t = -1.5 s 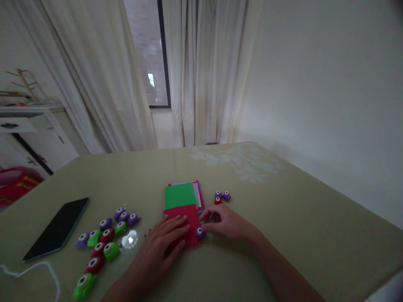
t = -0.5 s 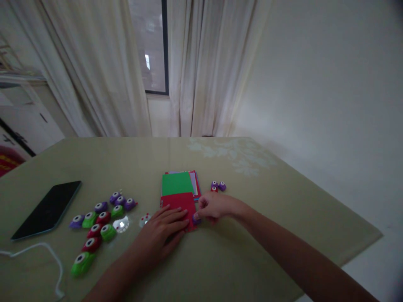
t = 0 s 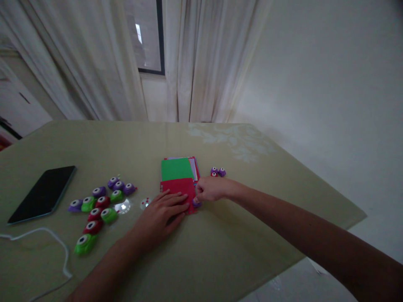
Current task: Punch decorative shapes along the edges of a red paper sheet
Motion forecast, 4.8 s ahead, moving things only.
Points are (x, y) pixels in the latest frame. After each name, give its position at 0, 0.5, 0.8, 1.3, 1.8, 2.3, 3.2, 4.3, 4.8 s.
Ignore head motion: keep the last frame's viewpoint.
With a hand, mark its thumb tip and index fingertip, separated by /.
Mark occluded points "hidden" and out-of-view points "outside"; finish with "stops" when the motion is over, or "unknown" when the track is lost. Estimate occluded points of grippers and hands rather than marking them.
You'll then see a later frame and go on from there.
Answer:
red paper sheet: (178, 196) (179, 197) (177, 197) (179, 196) (180, 197) (180, 195) (212, 213) (168, 233) (168, 233)
purple craft punch: (196, 202) (196, 202) (198, 204) (205, 196) (205, 196) (209, 207) (219, 173) (215, 183) (215, 182)
purple craft punch: (129, 189) (129, 189) (129, 189) (129, 189) (129, 189) (129, 189) (129, 189) (132, 190) (167, 200)
left hand: (181, 213)/(192, 208) (182, 212)/(191, 207) (182, 212)/(190, 207) (184, 214)/(190, 205) (186, 213)/(191, 205) (185, 207)/(187, 198) (214, 231)/(222, 215) (132, 191)/(137, 188) (164, 202)/(173, 190)
right hand: (194, 204)/(203, 202) (193, 204)/(203, 203) (195, 201)/(200, 198) (207, 201)/(206, 194) (205, 202)/(204, 195) (213, 212)/(211, 205) (219, 179)/(218, 173) (217, 189)/(218, 184) (164, 212)/(164, 199)

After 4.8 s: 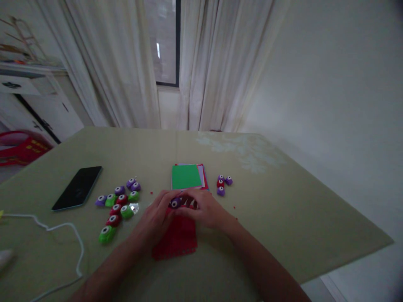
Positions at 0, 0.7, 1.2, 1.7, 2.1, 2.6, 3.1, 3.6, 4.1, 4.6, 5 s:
red paper sheet: (176, 235) (175, 232) (174, 231) (175, 213) (173, 210) (172, 211) (174, 208) (176, 207) stops
purple craft punch: (176, 203) (191, 198) (199, 192) (202, 189) (200, 191) (196, 198) (198, 197) (199, 197) (197, 197) stops
left hand: (174, 204)/(182, 194) (172, 208)/(165, 201) (172, 212)/(165, 213) (170, 199)/(168, 200) (170, 193)/(165, 189) (170, 194)/(165, 187) (170, 197)/(166, 196) stops
right hand: (174, 213)/(174, 202) (191, 208)/(188, 195) (201, 193)/(197, 188) (200, 191)/(201, 187) (198, 192)/(200, 187) (196, 193)/(197, 191) (196, 202)/(196, 195) stops

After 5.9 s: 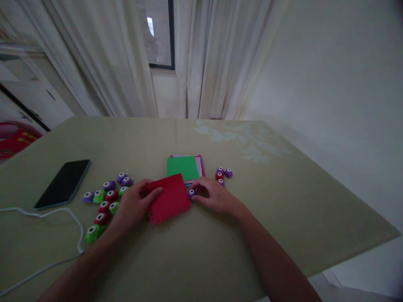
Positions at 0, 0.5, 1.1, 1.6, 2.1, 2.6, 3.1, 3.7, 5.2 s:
red paper sheet: (167, 199) (171, 199) (173, 197) stops
left hand: (163, 187)/(160, 188) (167, 188)/(163, 173) (175, 208)/(180, 193) (175, 209)/(182, 194) (175, 209)/(182, 195) (176, 209)/(183, 195) (176, 208)/(183, 195) (176, 208)/(183, 195) (179, 206)/(185, 195)

